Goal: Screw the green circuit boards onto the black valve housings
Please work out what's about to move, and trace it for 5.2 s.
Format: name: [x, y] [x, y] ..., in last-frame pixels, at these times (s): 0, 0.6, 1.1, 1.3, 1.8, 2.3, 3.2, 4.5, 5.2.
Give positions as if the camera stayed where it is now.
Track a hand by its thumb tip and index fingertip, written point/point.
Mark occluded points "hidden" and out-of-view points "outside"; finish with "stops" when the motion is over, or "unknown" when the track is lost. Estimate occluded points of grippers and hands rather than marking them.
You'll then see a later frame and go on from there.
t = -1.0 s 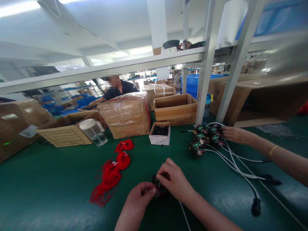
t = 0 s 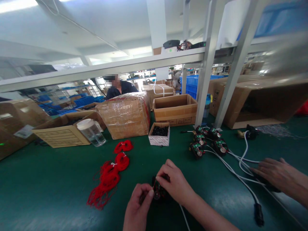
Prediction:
left hand: [154, 188]/[153, 192] [151, 190]/[149, 188] [153, 181]/[151, 183] [153, 179]/[152, 180] [154, 178]/[154, 179] [151, 178]/[153, 180] [153, 180]/[154, 181] [153, 185]/[155, 183] [155, 202]/[154, 181]
right hand: [160, 178]/[159, 181] [159, 178]/[159, 181] [159, 178]/[158, 181] [159, 179]/[157, 181] [161, 177]/[158, 179] [162, 180]/[159, 181] [166, 181]/[159, 178] [168, 184]/[160, 180] [172, 199]/[160, 179]

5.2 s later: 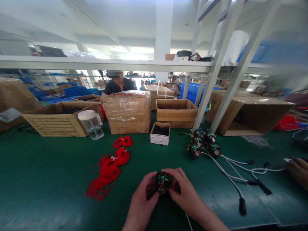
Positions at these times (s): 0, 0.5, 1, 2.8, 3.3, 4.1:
small black plastic part: hidden hidden hidden hidden [164, 133] [172, 176]
right hand: [173, 191]/[163, 173] [171, 192]/[163, 173] [176, 192]/[163, 172] [156, 133]/[157, 131] [163, 134]/[163, 134] [171, 179]/[171, 176]

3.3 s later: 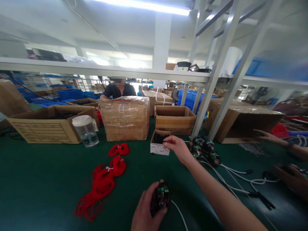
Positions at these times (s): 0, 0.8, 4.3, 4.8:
small black plastic part: [164, 142] [173, 190] hidden hidden
left hand: [159, 209]/[158, 184] [160, 207]/[158, 185] [67, 225]/[71, 223] unknown
right hand: [163, 143]/[163, 143] [173, 194]/[172, 190] unknown

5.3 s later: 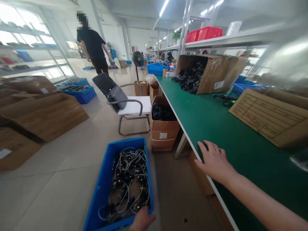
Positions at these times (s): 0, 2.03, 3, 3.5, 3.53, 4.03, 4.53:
bunch of black valves with brass fittings and grey cables: hidden hidden [138, 177] [139, 186] [140, 186] [135, 204] [138, 200]

